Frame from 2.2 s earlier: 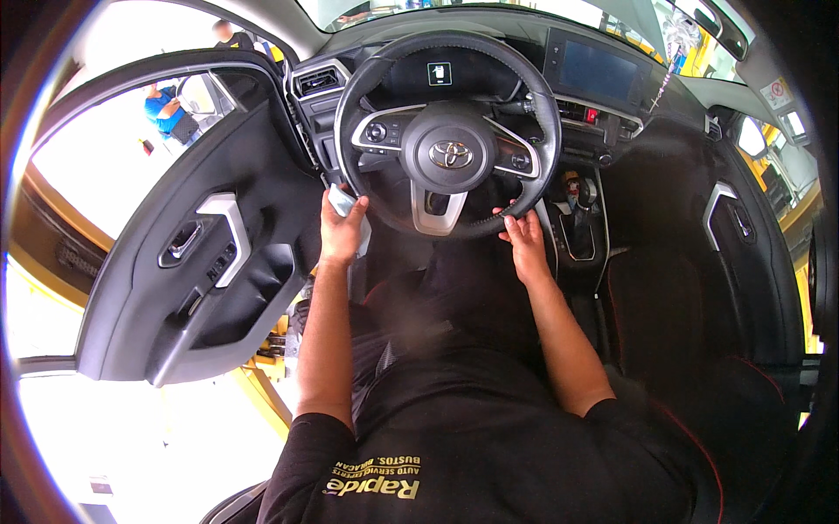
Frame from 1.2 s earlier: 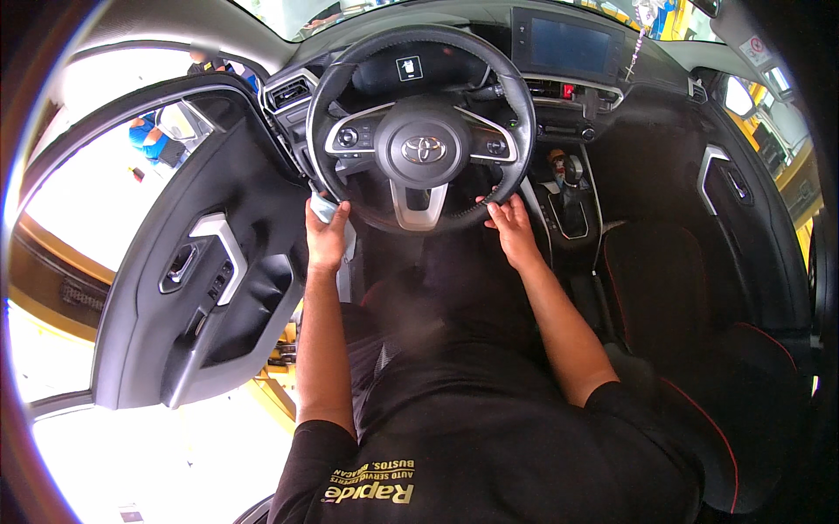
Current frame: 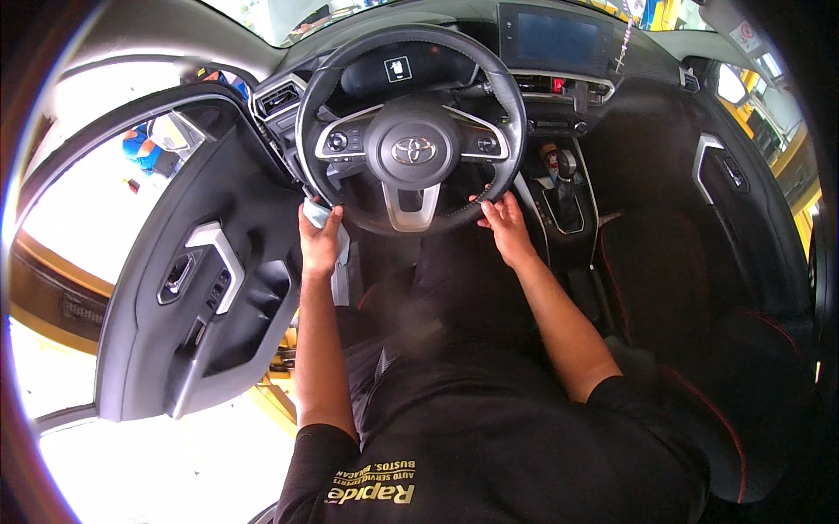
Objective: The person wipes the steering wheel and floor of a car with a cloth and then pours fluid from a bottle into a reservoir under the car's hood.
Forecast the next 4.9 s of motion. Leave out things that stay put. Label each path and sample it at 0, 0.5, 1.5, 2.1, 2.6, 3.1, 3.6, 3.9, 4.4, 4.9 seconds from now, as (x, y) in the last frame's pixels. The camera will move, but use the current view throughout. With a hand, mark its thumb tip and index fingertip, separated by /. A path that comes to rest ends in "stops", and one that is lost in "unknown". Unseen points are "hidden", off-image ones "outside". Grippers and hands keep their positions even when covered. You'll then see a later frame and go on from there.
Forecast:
light blue cloth: (320, 216) (324, 213) (325, 216) (324, 216) (324, 216) (327, 213) (327, 214) (329, 214) (337, 212) (337, 210)
right hand: (485, 201)/(487, 191) (488, 201)/(488, 190) (489, 201)/(488, 190) (488, 201)/(489, 188) (488, 202)/(487, 190) (492, 200)/(492, 185) (490, 201)/(490, 187) (492, 200)/(493, 187) (499, 199)/(499, 182) (499, 197)/(501, 181)

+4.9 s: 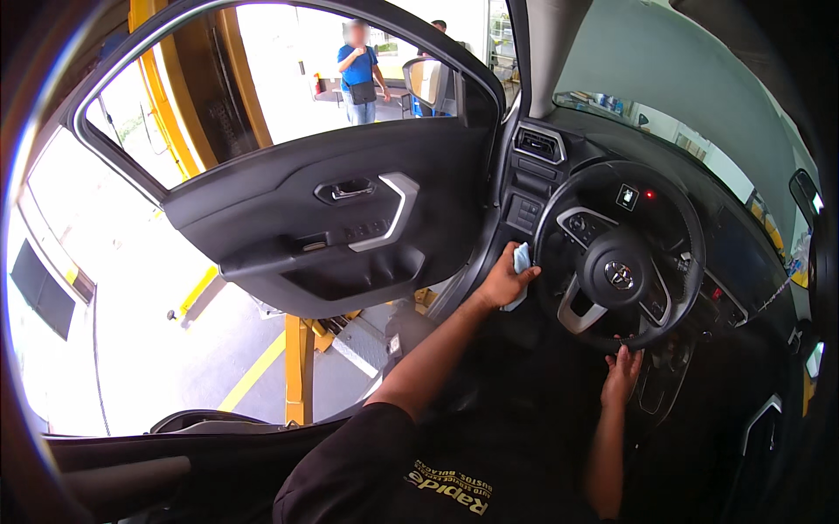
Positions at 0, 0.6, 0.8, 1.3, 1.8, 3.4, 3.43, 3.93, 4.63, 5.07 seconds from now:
light blue cloth: (522, 265) (531, 270) (536, 267) (541, 261) (542, 261) (542, 258) (541, 259) (529, 267) (533, 252) (534, 254)
left hand: (540, 269)/(529, 250) (544, 275)/(533, 257) (551, 277)/(541, 257) (556, 268)/(543, 249) (556, 271)/(543, 250) (554, 269)/(541, 248) (554, 270)/(541, 248) (547, 274)/(533, 253) (552, 260)/(536, 239) (553, 258)/(538, 241)
right hand: (626, 347)/(633, 336) (625, 360)/(628, 352) (608, 374)/(607, 364) (567, 173)/(569, 163) (597, 262)/(612, 246) (628, 173)/(628, 161) (628, 173)/(628, 161) (617, 178)/(622, 168) stops

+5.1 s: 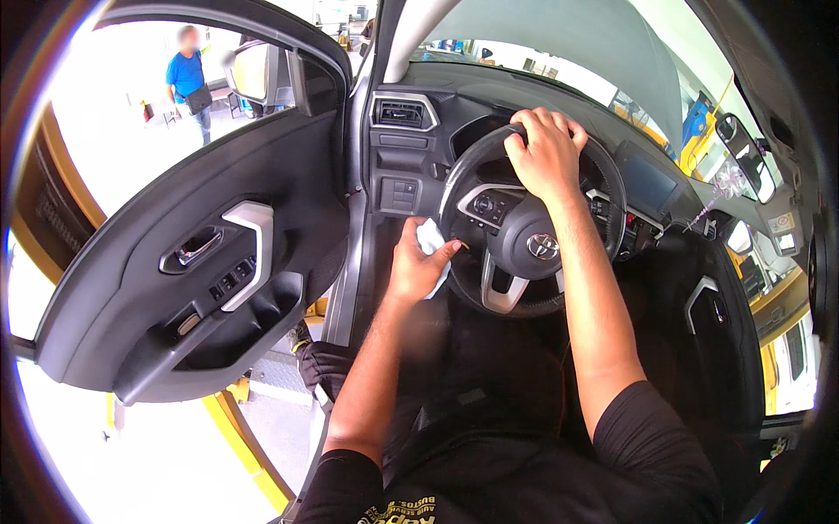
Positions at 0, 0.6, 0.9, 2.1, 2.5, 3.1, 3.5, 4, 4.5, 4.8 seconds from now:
light blue cloth: (433, 245) (433, 244) (433, 241) (378, 269) (360, 275) (365, 294) (374, 290) (458, 263) (445, 264) (455, 287)
left hand: (456, 244)/(432, 228) (458, 243)/(430, 224) (458, 243)/(430, 222) (388, 282)/(373, 276) (366, 284)/(358, 280) (362, 291)/(362, 289) (369, 278)/(371, 268) (473, 265)/(454, 242) (464, 265)/(449, 248) (470, 291)/(453, 273)
right hand: (517, 136)/(519, 123) (519, 134)/(519, 121) (518, 132)/(520, 120) (530, 112)/(541, 103) (565, 92)/(565, 84) (552, 120)/(545, 107) (539, 130)/(534, 118) (529, 128)/(524, 116) stops

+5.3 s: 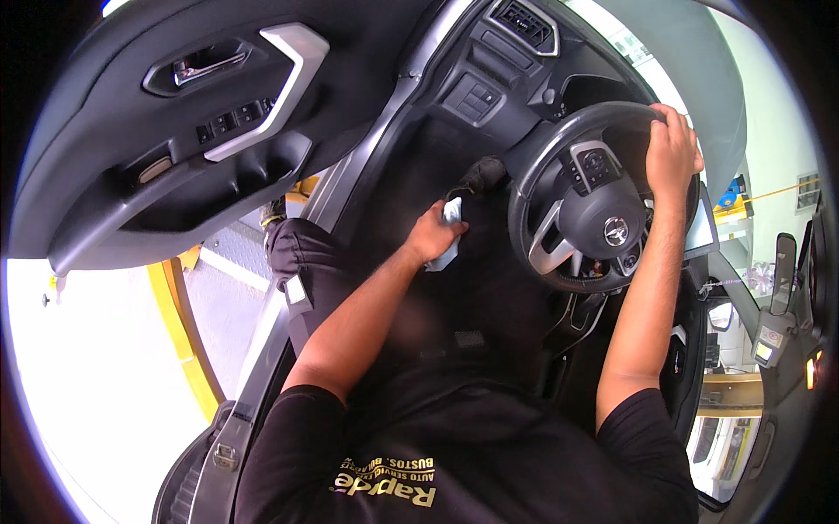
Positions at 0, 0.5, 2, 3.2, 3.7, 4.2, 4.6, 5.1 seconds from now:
light blue cloth: (451, 225) (452, 220) (440, 234) (434, 229) (439, 220) (441, 222) (431, 226) (446, 218)
left hand: (466, 225)/(445, 208) (463, 223)/(442, 202) (454, 236)/(434, 216) (445, 228)/(424, 210) (450, 221)/(432, 204) (453, 220)/(433, 202) (443, 228)/(422, 211) (459, 219)/(438, 203)

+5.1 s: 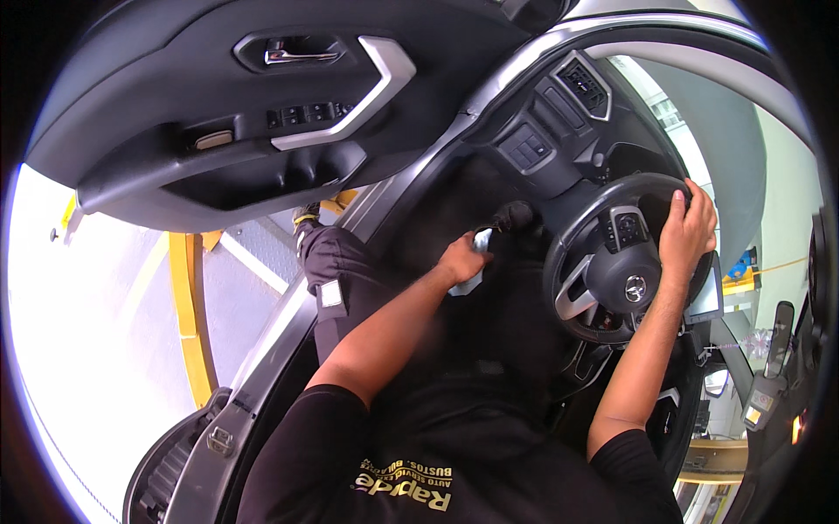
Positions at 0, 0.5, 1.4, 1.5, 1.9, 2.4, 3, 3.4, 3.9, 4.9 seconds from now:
light blue cloth: (478, 253) (461, 260) (452, 268) (450, 264) (455, 264) (463, 261) (549, 252) (557, 245) (559, 238) (559, 238)
left hand: (491, 255)/(472, 237) (473, 258)/(453, 238) (466, 271)/(444, 248) (464, 266)/(442, 243) (469, 266)/(451, 250) (473, 248)/(462, 239) (568, 261)/(560, 229) (574, 260)/(564, 227) (569, 254)/(566, 228) (567, 252)/(566, 227)
right hand: (678, 193)/(689, 181) (677, 191)/(688, 175) (605, 286)/(631, 261) (602, 288)/(628, 263) (632, 252)/(657, 235) (670, 177)/(680, 176) (668, 181)/(680, 178) (668, 182)/(681, 176) stops

